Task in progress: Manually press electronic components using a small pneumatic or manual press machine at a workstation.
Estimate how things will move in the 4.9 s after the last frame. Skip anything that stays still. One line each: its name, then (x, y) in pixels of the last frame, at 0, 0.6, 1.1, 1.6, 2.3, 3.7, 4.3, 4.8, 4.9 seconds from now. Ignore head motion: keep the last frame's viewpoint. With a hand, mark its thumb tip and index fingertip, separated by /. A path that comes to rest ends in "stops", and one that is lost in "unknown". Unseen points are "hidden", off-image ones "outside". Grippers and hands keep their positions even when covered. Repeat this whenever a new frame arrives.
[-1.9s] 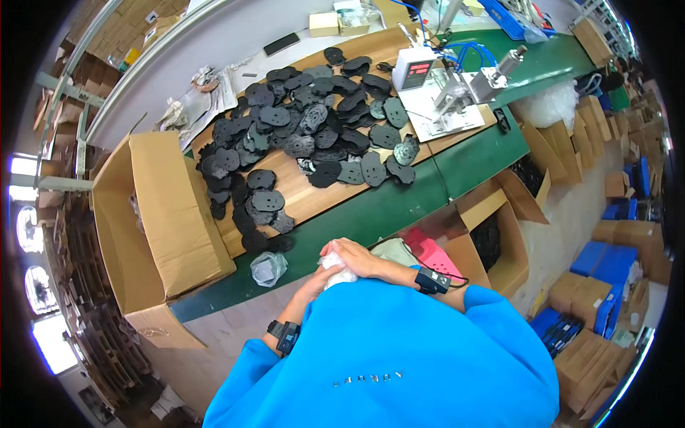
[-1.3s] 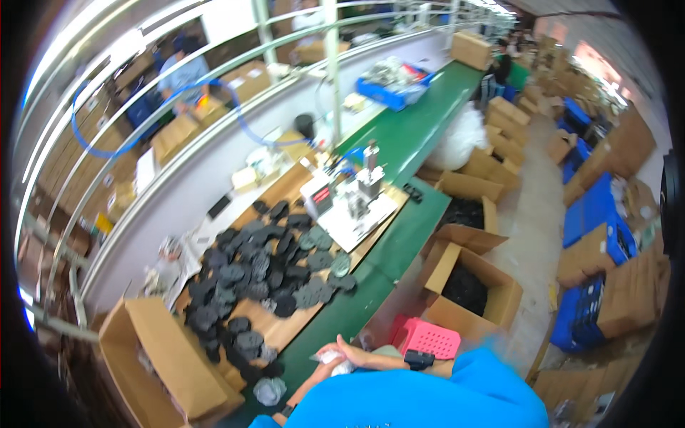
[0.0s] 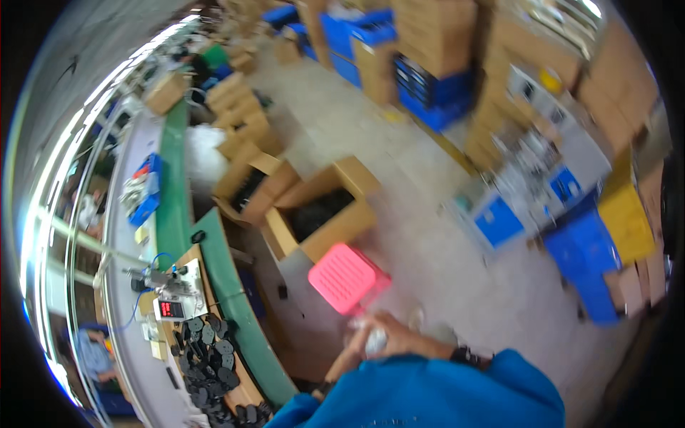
crumpled clear plastic wad: (375, 340) (420, 268) (384, 163) (343, 171) (303, 122) (233, 141) (201, 155) (216, 171) (219, 173)
left hand: (363, 326)/(371, 325) (418, 252)/(426, 256) (385, 153)/(390, 158) (340, 163)/(343, 168) (299, 118)/(301, 121) (233, 139)/(232, 143) (204, 154)/(202, 155) (218, 171)/(217, 170) (221, 173)/(219, 172)
right hand: (363, 360)/(355, 324) (462, 227)/(442, 221) (424, 139)/(414, 145) (402, 84)/(398, 88) (337, 60)/(335, 63) (240, 113)/(240, 116) (215, 146)/(219, 150) (218, 155)/(221, 161) (219, 157)/(221, 160)

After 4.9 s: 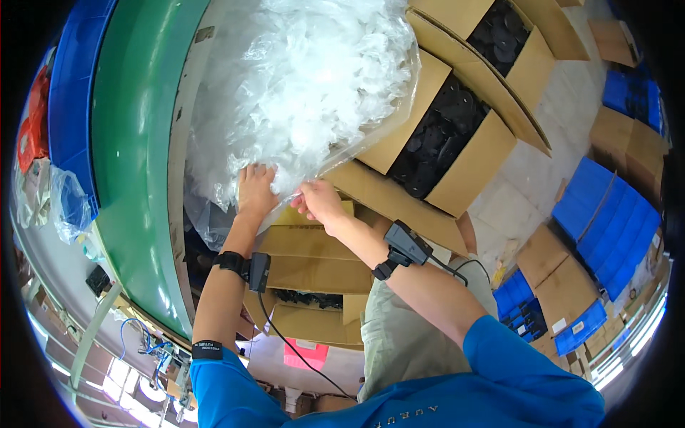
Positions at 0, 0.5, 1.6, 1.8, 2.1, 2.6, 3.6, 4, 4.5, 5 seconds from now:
large clear bag of plastic scraps: (302, 94) (304, 100) (305, 102) (305, 103) (302, 102) (299, 111) (290, 119) (290, 119) (290, 119) (288, 130)
left hand: (272, 192)/(272, 167) (274, 202)/(270, 181) (249, 198)/(245, 176) (263, 197)/(256, 173) (280, 176)/(269, 152) (300, 176)/(277, 147) (268, 168)/(260, 163) (257, 171)/(251, 165) (217, 215)/(202, 190) (198, 202)/(195, 194)
right hand: (296, 180)/(293, 197) (296, 221)/(294, 230) (309, 227)/(306, 239) (315, 228)/(314, 237) (315, 228)/(312, 233) (298, 159)/(290, 113) (278, 160)/(269, 150) (257, 143)/(241, 119) (278, 183)/(249, 165) (249, 191)/(226, 151)

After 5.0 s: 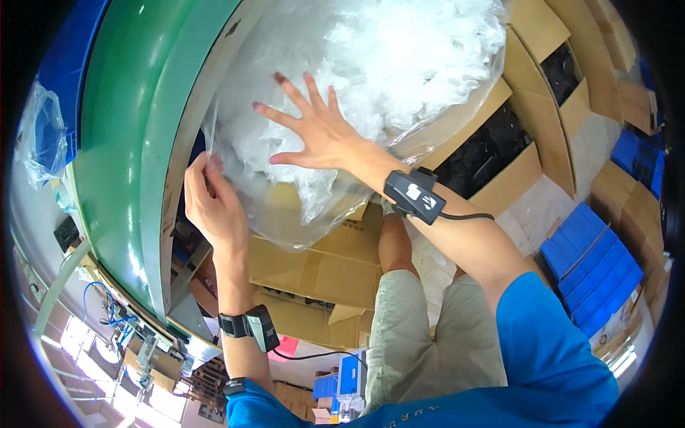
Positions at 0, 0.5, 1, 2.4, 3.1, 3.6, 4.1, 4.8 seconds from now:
large clear bag of plastic scraps: (348, 102) (327, 108) (341, 91) (362, 82) (366, 55) (381, 37) (370, 48) (378, 39)
left hand: (207, 164)/(205, 153) (216, 178)/(217, 160) (228, 181)/(216, 161) (333, 210)/(337, 203) (340, 212)/(340, 202) (365, 204)/(352, 175) (379, 172)/(376, 160) (389, 190)/(393, 182)
right hand: (272, 164)/(255, 107) (279, 155)/(277, 131) (275, 148)/(277, 131) (347, 130)/(296, 91) (336, 141)/(304, 131) (404, 136)/(373, 116) unknown

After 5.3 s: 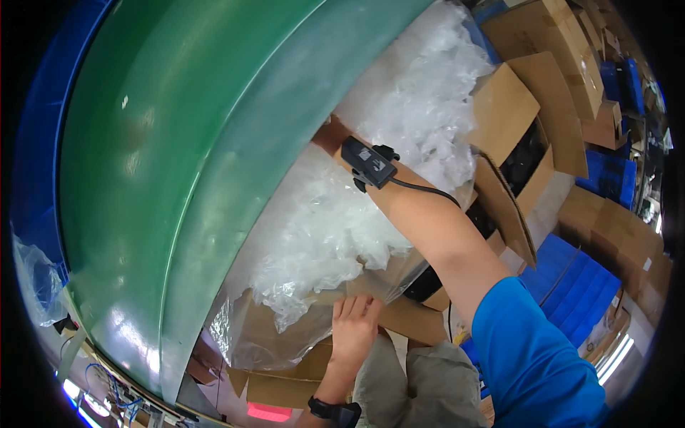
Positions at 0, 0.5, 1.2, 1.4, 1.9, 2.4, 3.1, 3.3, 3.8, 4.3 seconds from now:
large clear bag of plastic scraps: (348, 198) (408, 211) (344, 204) (343, 208) (342, 191) (357, 200) (333, 242) (333, 242) (339, 211) (312, 200)
left hand: (373, 311)/(378, 303) (381, 324)/(384, 313) (362, 316)/(366, 309) (362, 315)/(363, 305) (349, 293)/(333, 254) (286, 197)/(288, 164) (331, 286)/(338, 254) (338, 299)/(320, 258) (293, 275)/(267, 231) (338, 361)/(342, 346)
right hand: (302, 131)/(304, 111) (303, 168)/(305, 153) (271, 174)/(271, 157) (272, 180)/(271, 162) (282, 200)/(279, 183) (292, 223)/(294, 213) unknown

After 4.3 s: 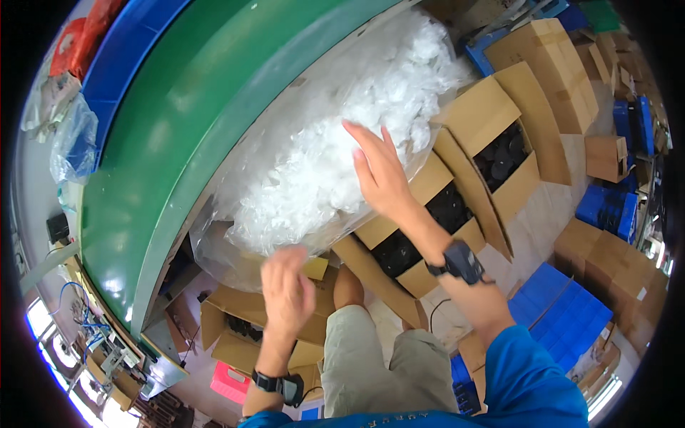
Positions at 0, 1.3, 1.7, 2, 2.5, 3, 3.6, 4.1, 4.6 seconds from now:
left hand: (300, 278)/(305, 252) (384, 400)/(381, 395) (321, 423)/(322, 420) outside outside outside outside outside outside
right hand: (360, 154)/(352, 126) (473, 387)/(476, 379) (449, 412)/(453, 402) outside outside outside outside outside outside

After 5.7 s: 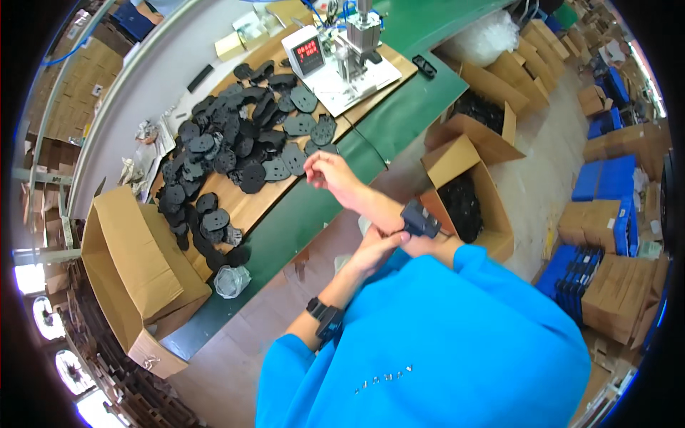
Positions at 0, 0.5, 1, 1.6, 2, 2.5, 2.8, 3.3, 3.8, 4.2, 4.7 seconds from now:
pink plastic stool: (409, 243) (407, 239) (405, 236) (387, 229) (378, 225) stops
black oval plastic plate: (323, 129) (323, 129) (323, 129) (323, 129) (323, 129) (321, 130) (320, 136) (421, 274) (434, 253) (388, 141) (379, 134)
left hand: (407, 234)/(397, 207) (402, 221)/(396, 202) (295, 241)/(290, 229) (296, 234)/(271, 226) (284, 230)/(263, 223) (279, 220)/(261, 212) (275, 223)/(258, 218) (279, 223)/(264, 220) (279, 219)/(264, 215) (280, 228)/(266, 222) (277, 231)/(265, 224)
right hand: (311, 165)/(305, 167) (330, 156)/(326, 159) (429, 242)/(435, 232) (436, 240)/(436, 234) (410, 193)/(415, 194) (336, 133)/(314, 127) (328, 131)/(317, 129) (422, 278)/(424, 270) (428, 258)/(430, 248) (385, 138)/(380, 134) (377, 126)/(376, 122)

